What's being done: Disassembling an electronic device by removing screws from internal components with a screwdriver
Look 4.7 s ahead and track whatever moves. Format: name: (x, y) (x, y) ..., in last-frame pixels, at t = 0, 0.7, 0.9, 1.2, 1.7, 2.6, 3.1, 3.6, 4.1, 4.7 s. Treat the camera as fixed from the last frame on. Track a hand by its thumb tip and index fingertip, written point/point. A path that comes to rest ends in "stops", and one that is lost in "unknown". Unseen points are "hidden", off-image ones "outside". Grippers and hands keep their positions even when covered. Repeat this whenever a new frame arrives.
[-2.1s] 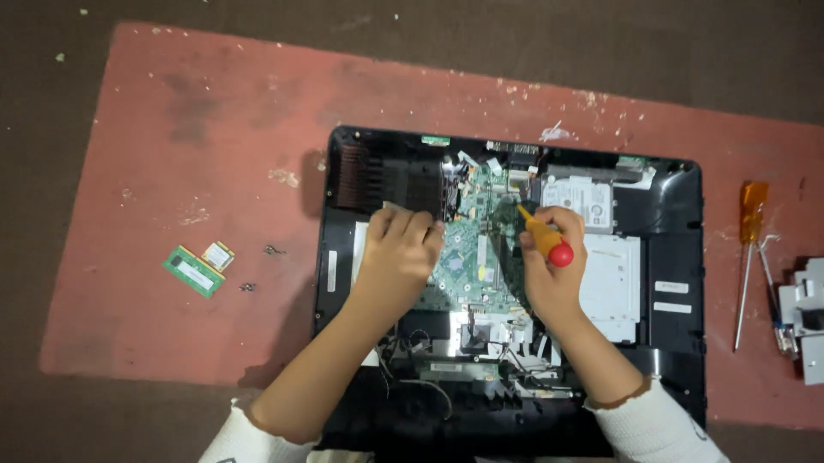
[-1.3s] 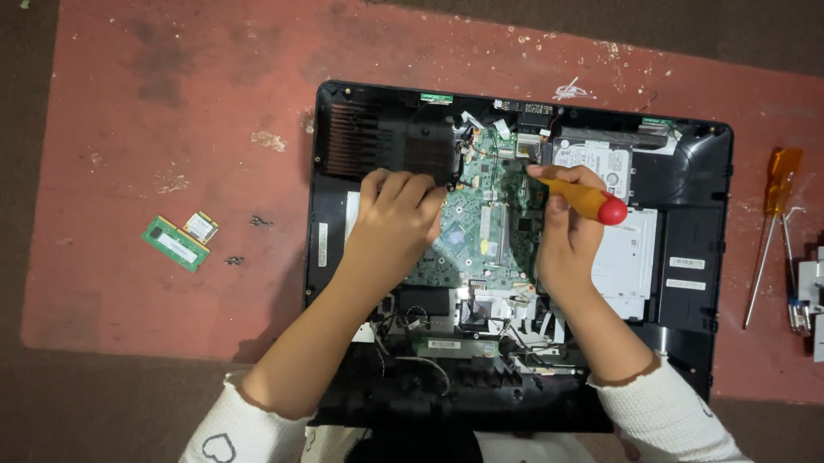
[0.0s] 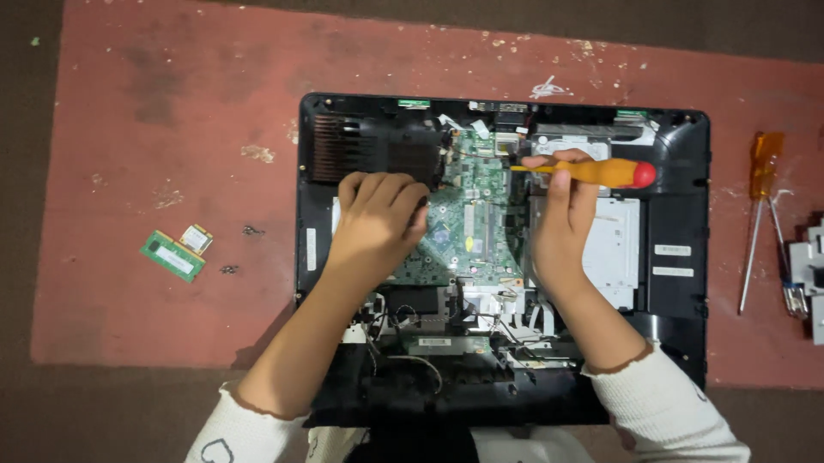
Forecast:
yellow screwdriver with red cap: (592, 172) (740, 148) (741, 145) (706, 145) (673, 150) (682, 137) (678, 168) (662, 171) (560, 355) (535, 355)
silver coin cell battery: hidden hidden hidden (157, 236) (188, 216) (199, 217) stops
left hand: (424, 205)/(423, 192) (422, 207)/(425, 190) (342, 187)/(340, 168) (157, 249)/(121, 235) (175, 233)/(173, 231) (348, 246)/(319, 197) (354, 234)/(336, 194) (449, 372)/(453, 334) (444, 368)/(453, 355) (445, 377)/(451, 358)
right hand: (566, 171)/(557, 158) (738, 143)/(717, 136) (729, 141)/(711, 137) (719, 136)/(712, 139) (706, 140)/(697, 143) (660, 146)/(655, 148) (678, 167)/(690, 147) (701, 164)/(675, 157) (574, 364)/(581, 323) (558, 359)/(544, 330)

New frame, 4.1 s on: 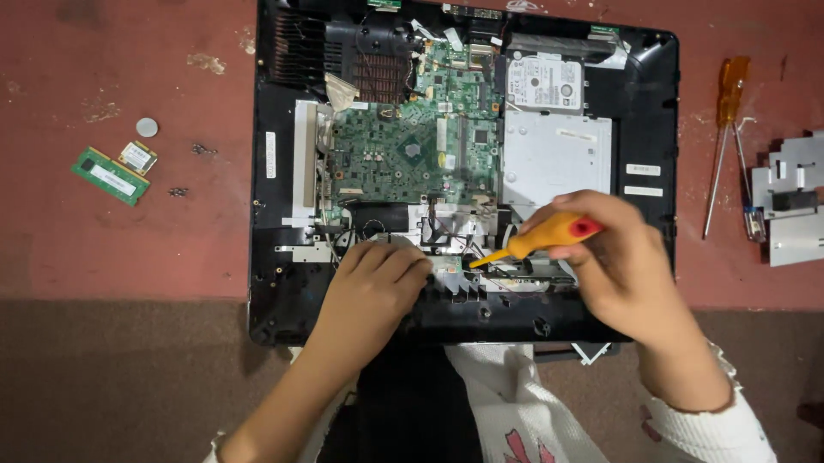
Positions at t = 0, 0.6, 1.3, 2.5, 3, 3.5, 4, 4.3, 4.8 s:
yellow screwdriver with red cap: (541, 238) (514, 247) (512, 252) hidden (507, 313) (489, 256) (502, 256) stops
left hand: (419, 280)/(428, 266) (420, 291)/(427, 271) (416, 289)/(423, 273) (471, 299)/(488, 268) (467, 282)/(475, 277) (489, 285)/(464, 256) (456, 257)/(456, 260) (455, 260)/(463, 251) (460, 275)/(459, 253)
right hand: (554, 244)/(562, 203) (537, 250)/(524, 219) (558, 269)/(516, 234) (522, 324)/(488, 351) (515, 305)/(481, 327) (464, 280)/(481, 249) (496, 269)/(467, 257) (479, 283)/(480, 259) (497, 261)/(483, 265)

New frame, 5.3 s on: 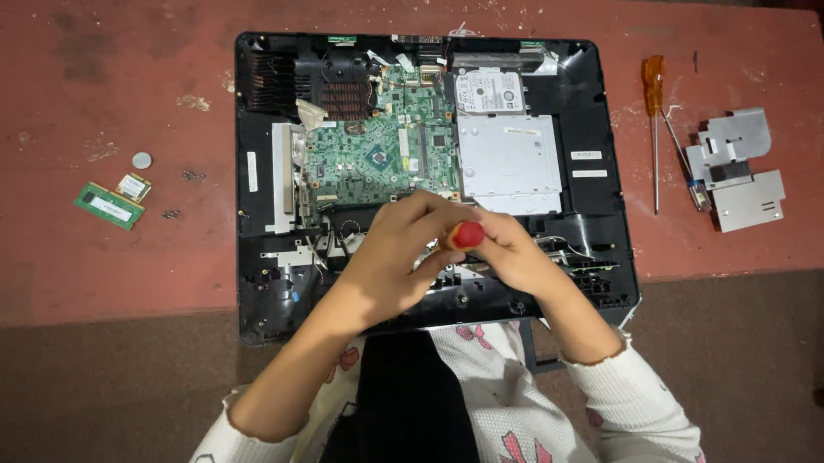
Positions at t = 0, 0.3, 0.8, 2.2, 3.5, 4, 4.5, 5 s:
yellow screwdriver with red cap: (463, 235) (451, 239) (461, 231) (454, 249) (456, 241) (476, 210) (447, 241) (490, 190)
left hand: (466, 251)/(476, 218) (460, 261)/(449, 221) (459, 248)/(461, 227) (453, 262)/(449, 234) (466, 266)/(463, 214) (424, 234)/(432, 204) (453, 263)/(448, 211) (421, 230)/(415, 191)
right hand: (458, 229)/(443, 235) (436, 252)/(444, 250) (446, 250)/(443, 247) (434, 256)/(439, 253) (438, 256)/(443, 260) (440, 242)/(439, 241) (436, 253)/(433, 253) (443, 232)/(439, 224)

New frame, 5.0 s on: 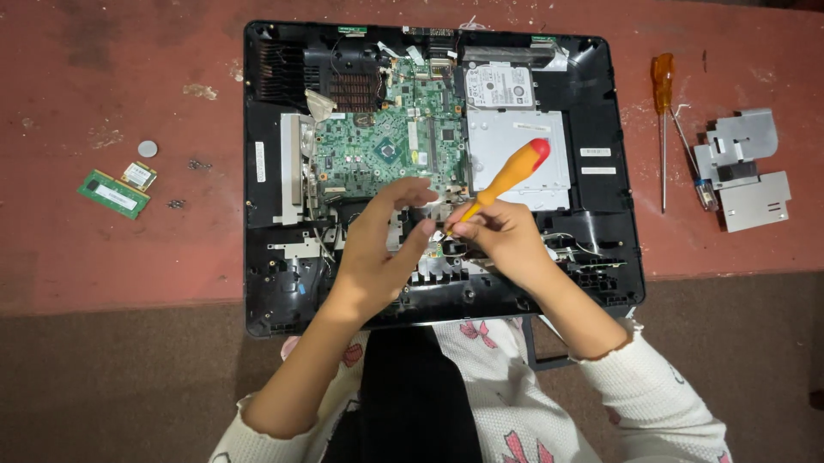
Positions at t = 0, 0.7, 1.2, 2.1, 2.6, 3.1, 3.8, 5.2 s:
yellow screwdriver with red cap: (500, 184) (792, 193) (757, 165) (754, 163) (762, 174) (723, 149) (705, 144) (786, 171)
small dark screw: hidden (683, 181) (671, 158) hidden hidden hidden hidden hidden
left hand: (433, 222)/(427, 183) (442, 249)/(450, 231) (440, 247)/(447, 236) (434, 245)/(441, 239) (432, 250)/(440, 241) (432, 248)/(438, 240) (427, 249)/(429, 246) (435, 218)/(439, 216)
right hand: (451, 226)/(447, 218) (716, 181)/(717, 180) (694, 161)/(691, 162) (695, 163)/(686, 168) (672, 169)/(697, 166) (649, 173)/(686, 177) (654, 170)/(680, 176) (713, 175)/(700, 179)

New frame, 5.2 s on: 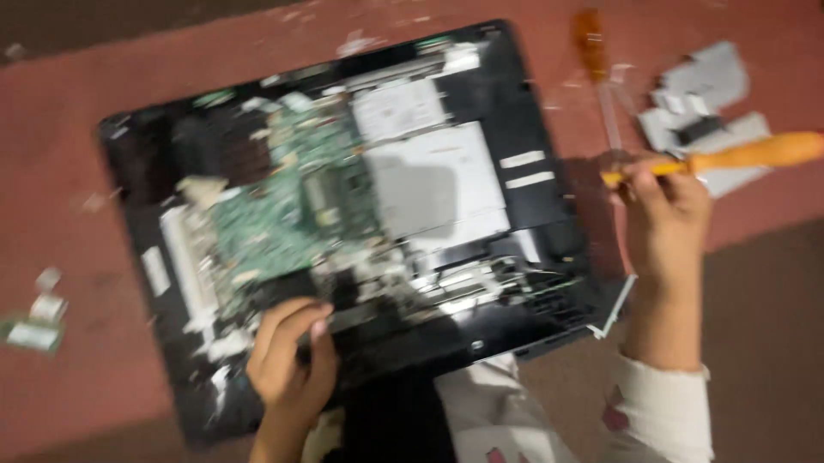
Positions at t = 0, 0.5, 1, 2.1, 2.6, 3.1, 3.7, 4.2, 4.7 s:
yellow screwdriver with red cap: (721, 158) (335, 331) (318, 325) (278, 353) (294, 349) (280, 357) (279, 354) (260, 381) (240, 381)
left hand: (316, 320)/(326, 311) outside/(180, 459) unknown
right hand: (640, 175)/(630, 177) (308, 345)/(290, 348) (278, 343)/(274, 347) (290, 357)/(303, 351) (258, 363)/(260, 358) (285, 345)/(272, 345) (288, 356)/(278, 341) (265, 373)/(258, 374) (256, 387)/(245, 377)

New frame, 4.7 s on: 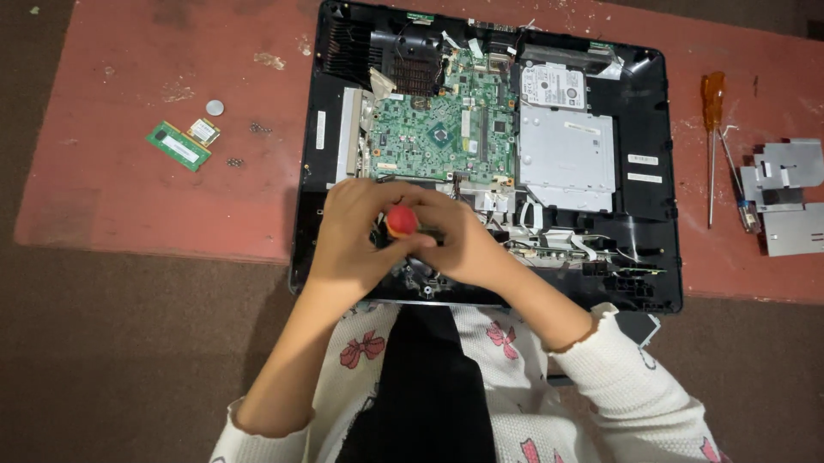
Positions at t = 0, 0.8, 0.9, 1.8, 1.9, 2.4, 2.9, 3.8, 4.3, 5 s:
yellow screwdriver with red cap: (400, 223) (419, 199) (410, 199) (443, 178) (447, 174) (444, 177) (449, 176) (446, 180) (449, 179) outside
left hand: (433, 241)/(417, 189) (419, 224)/(414, 172) (416, 221)/(404, 165) (386, 207)/(377, 169) (384, 205)/(377, 168) (397, 221)/(404, 203) (393, 247)/(399, 216) (391, 255)/(386, 223) (393, 295)/(379, 249) (407, 203)/(401, 188)
right hand: (400, 239)/(394, 227) (415, 226)/(411, 222) (412, 229)/(407, 224) (414, 224)/(426, 225) (412, 219)/(417, 220) (412, 226)/(417, 222) (414, 220)/(416, 215) (412, 220)/(417, 217) (415, 219)/(420, 216) (728, 153)/(722, 161)

